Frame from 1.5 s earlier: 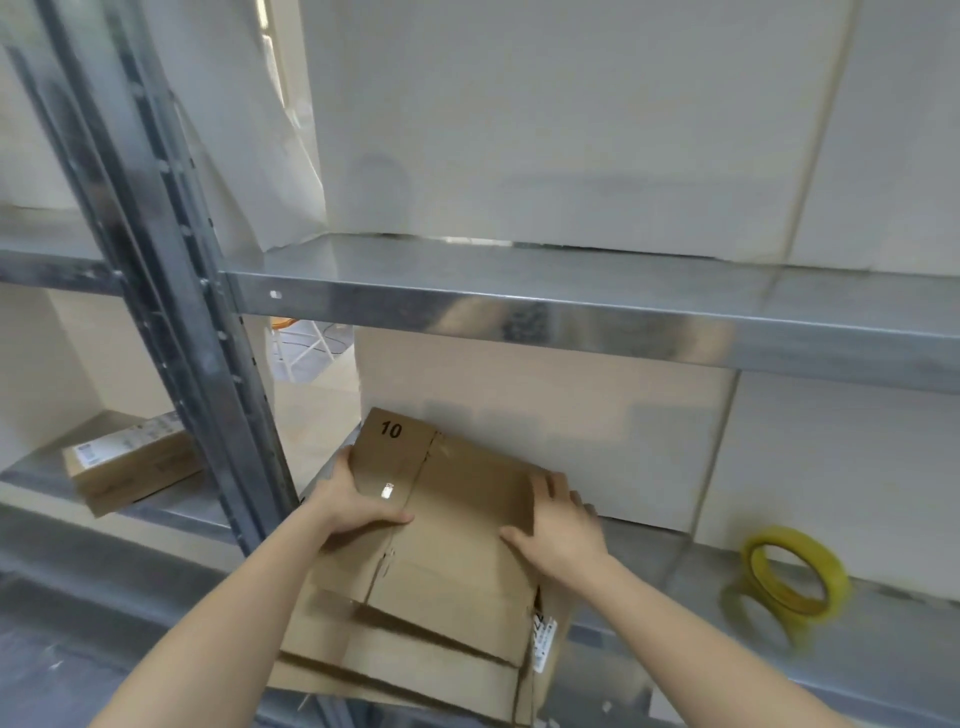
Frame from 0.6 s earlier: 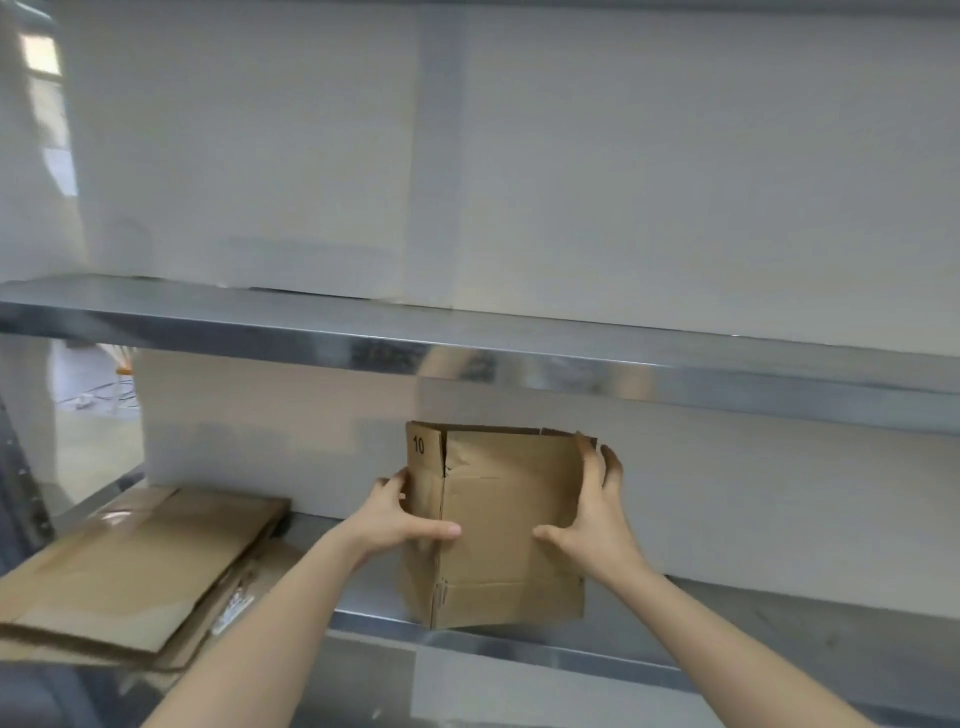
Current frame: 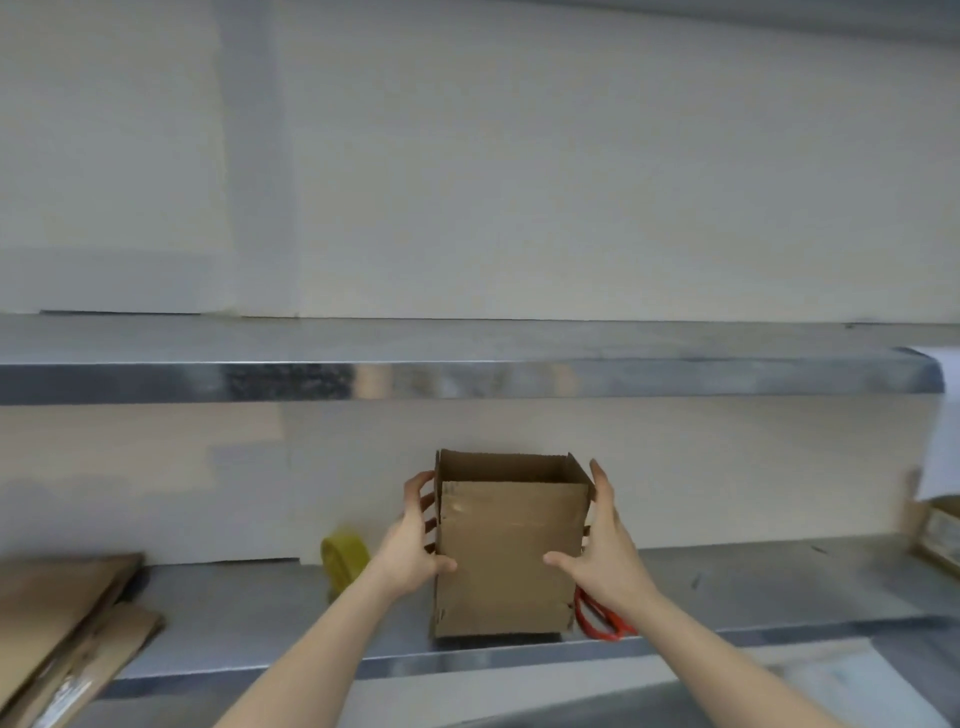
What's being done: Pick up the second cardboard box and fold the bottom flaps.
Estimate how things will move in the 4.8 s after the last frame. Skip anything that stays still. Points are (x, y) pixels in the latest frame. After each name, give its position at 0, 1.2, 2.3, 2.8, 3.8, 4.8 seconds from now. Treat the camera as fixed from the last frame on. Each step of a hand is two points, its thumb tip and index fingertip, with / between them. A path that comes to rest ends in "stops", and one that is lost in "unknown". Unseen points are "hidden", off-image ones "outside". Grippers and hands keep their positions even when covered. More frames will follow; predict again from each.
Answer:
small brown cardboard box: (509, 548) (498, 544) (504, 566) (504, 569) (491, 573) (497, 577)
yellow tape roll: (345, 563) (345, 563) (345, 563) (345, 563) (345, 563) (379, 528)
left hand: (459, 564)/(433, 473) (462, 515)/(454, 461) (477, 548)/(457, 488) (494, 534)/(465, 523) (454, 525)/(441, 528) (368, 498)/(352, 510)
right hand: (537, 556)/(591, 455) (534, 506)/(532, 461) (540, 539)/(530, 489) (516, 534)/(525, 526) (508, 520)/(506, 509) (497, 577)/(495, 519)

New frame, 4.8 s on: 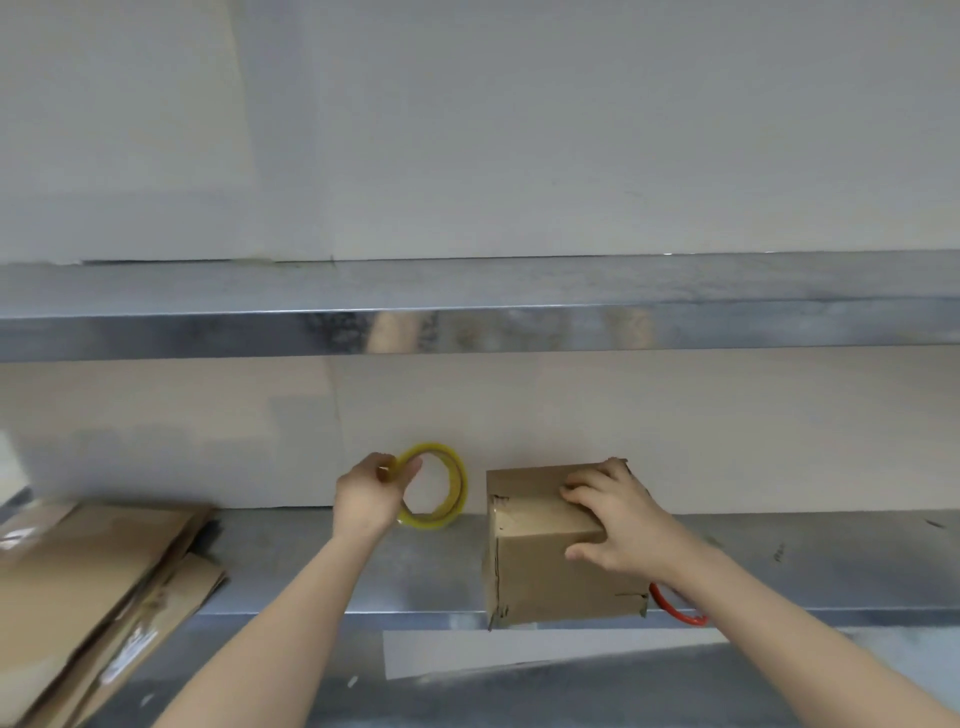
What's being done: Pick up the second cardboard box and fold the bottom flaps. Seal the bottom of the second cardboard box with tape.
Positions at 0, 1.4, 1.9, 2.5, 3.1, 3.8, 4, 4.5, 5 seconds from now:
yellow tape roll: (429, 485) (561, 448) (567, 459) (573, 449) (575, 440) (584, 422) (583, 415) (672, 418) (695, 462)
left hand: (416, 457)/(400, 467) (514, 458)/(511, 470) (522, 455)/(523, 471) (523, 452)/(536, 463) (519, 448)/(537, 450) (518, 424)/(533, 448) (522, 423)/(538, 451) (543, 449)/(550, 488) (541, 422)/(550, 436)
right hand: (557, 546)/(553, 482) (526, 464)/(580, 435) (540, 467)/(584, 447) (531, 467)/(595, 435) (575, 438)/(590, 433) (587, 426)/(597, 419) (586, 418)/(597, 407) (628, 442)/(615, 438) (646, 415)/(644, 430)

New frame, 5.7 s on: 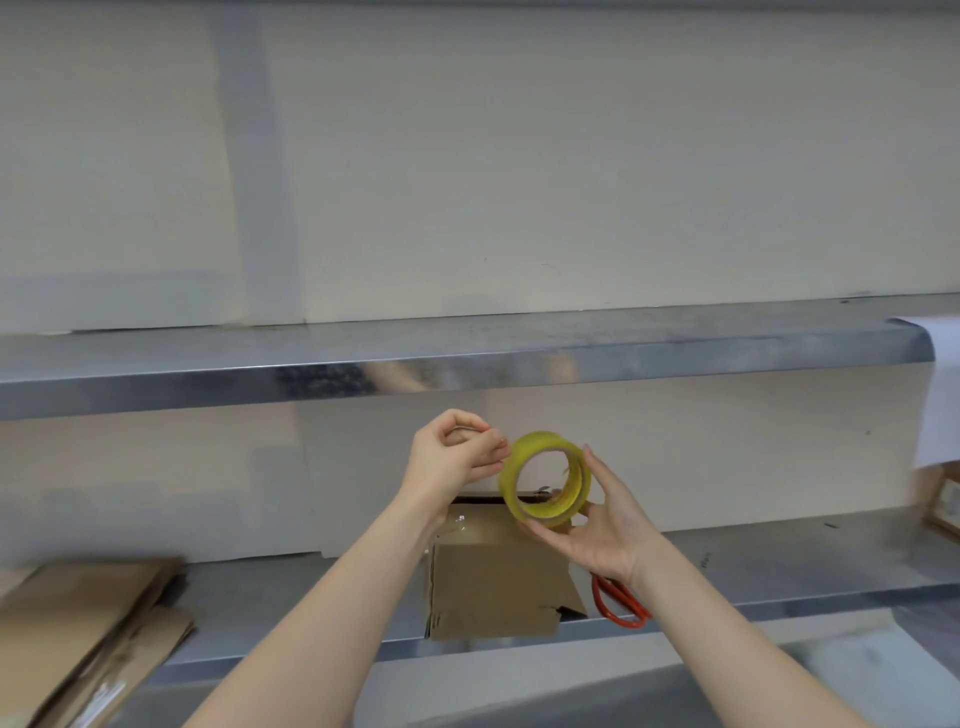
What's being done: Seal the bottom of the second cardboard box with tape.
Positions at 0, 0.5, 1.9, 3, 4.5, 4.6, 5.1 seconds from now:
yellow tape roll: (545, 480) (563, 452) (550, 446) (537, 493) (519, 507) (516, 508) (591, 519)
left hand: (498, 436)/(487, 431) (502, 447)/(494, 456) (461, 477)/(454, 466) (433, 504)/(437, 507) (450, 514)/(446, 512) (454, 523)/(453, 517) (451, 525)/(452, 517)
right hand: (575, 442)/(541, 485) (558, 415)/(555, 437) (569, 443)/(565, 426) (552, 502)/(554, 496) (545, 508)/(546, 501) (545, 509)/(542, 496) (626, 517)/(612, 505)

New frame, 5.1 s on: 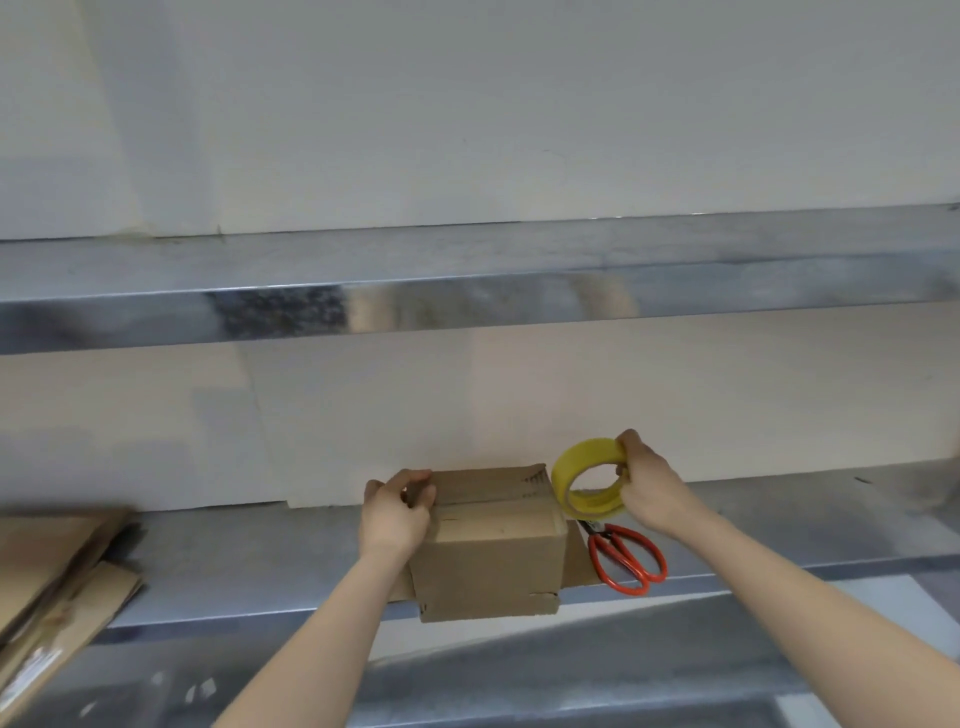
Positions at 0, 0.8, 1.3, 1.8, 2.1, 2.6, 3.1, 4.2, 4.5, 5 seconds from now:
small brown cardboard box: (486, 543) (488, 542) (498, 545) (501, 548) (500, 548) (490, 549) (509, 543) (476, 541) stops
yellow tape roll: (591, 477) (592, 501) (597, 498) (603, 498) (614, 494) (614, 508) (632, 529) (634, 556) (625, 567) (624, 554)
red-handled scissors: (619, 554) (619, 554) (619, 554) (619, 554) (619, 554) (619, 554) (619, 554) (619, 554) (608, 553) (583, 473)
left hand: (426, 482)/(429, 472) (421, 483)/(405, 516) (490, 481)/(435, 493) (542, 483)/(420, 481) (523, 480)/(420, 481) (474, 483)/(422, 479) (456, 484)/(422, 482) (640, 504)/(552, 546) (638, 517)/(540, 552) (631, 507)/(566, 539)
right hand: (634, 476)/(618, 462) (623, 507)/(621, 491) (633, 502)/(625, 483) (635, 506)/(631, 482) (636, 498)/(638, 477) (637, 510)/(636, 492) (636, 522)/(621, 489) (641, 501)/(641, 507) (622, 543)/(637, 534) (610, 475)/(634, 464)

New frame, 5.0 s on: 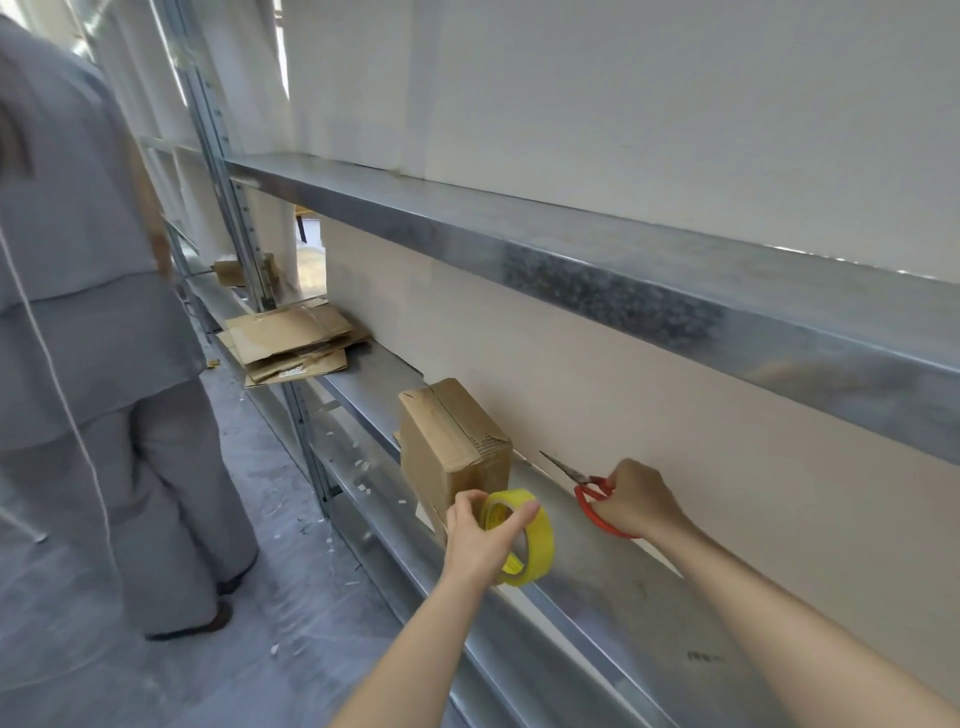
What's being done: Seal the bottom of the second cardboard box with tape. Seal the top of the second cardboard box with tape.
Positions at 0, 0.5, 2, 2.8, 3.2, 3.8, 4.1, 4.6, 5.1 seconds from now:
yellow tape roll: (516, 537) (516, 530) (415, 481) (382, 404) (409, 393) (405, 428) (395, 436) (462, 436) (451, 460)
red-handled scissors: (591, 491) (541, 487) (574, 537) stops
left hand: (539, 503)/(494, 493) (533, 503)/(498, 486) (421, 445)/(402, 430) (390, 377)/(386, 368) (418, 368)/(421, 355) (430, 406)/(447, 388) (407, 418)/(426, 396) (471, 390)/(472, 389) (522, 389)/(528, 389)
right hand: (579, 490)/(611, 501) (527, 490)/(557, 466) (515, 440)/(505, 447) (486, 454)/(473, 446) (496, 451)/(476, 439) (459, 411)/(463, 393) (420, 405)/(433, 423) (454, 404)/(456, 420) (471, 400)/(459, 444)

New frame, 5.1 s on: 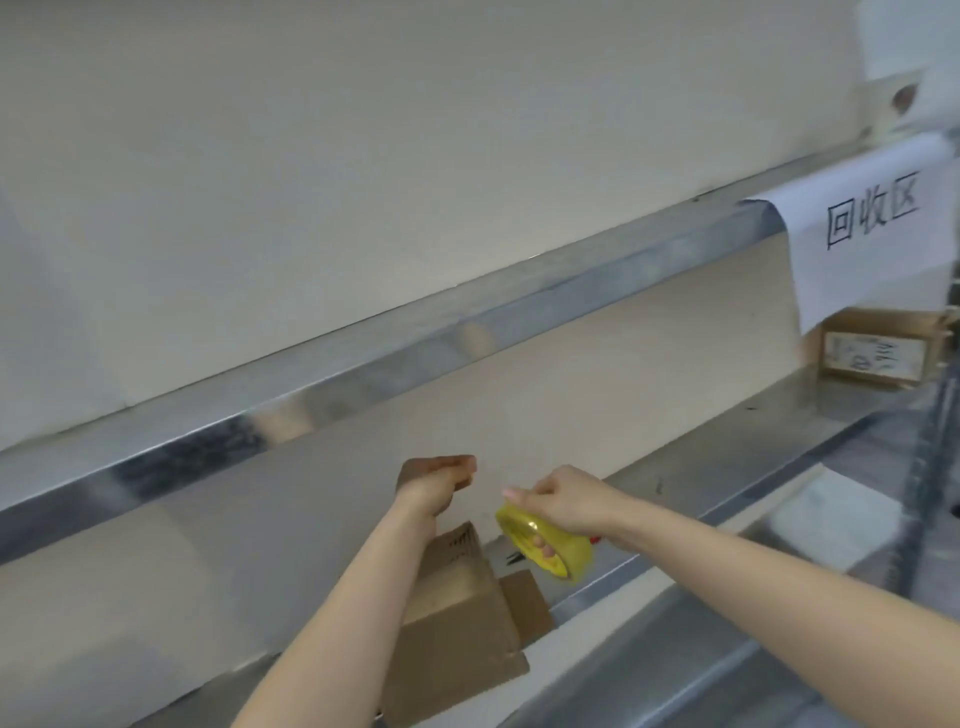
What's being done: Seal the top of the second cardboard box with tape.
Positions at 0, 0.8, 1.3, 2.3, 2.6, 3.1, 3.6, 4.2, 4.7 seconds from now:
small brown cardboard box: (453, 623) (453, 623) (453, 623) (428, 626) (421, 623) (413, 636) (414, 634) (405, 640) (403, 632)
yellow tape roll: (543, 540) (528, 677) (527, 687) (515, 696) (513, 688) (508, 704) (513, 686) (516, 687) (510, 649)
left hand: (477, 464)/(474, 464) (457, 489)/(455, 494) (466, 495)/(466, 504) (458, 526)/(473, 524) (459, 496)/(459, 496) (482, 522)/(470, 539) (458, 501)/(460, 522) (468, 535)/(474, 550) (454, 521)/(466, 532)
right hand: (496, 488)/(524, 529) (502, 613)/(517, 656) (497, 605)/(515, 651) (495, 621)/(508, 671) (494, 614)/(508, 662) (491, 622)/(499, 681) (505, 616)/(517, 674) (503, 613)/(509, 674) (502, 580)/(511, 639)

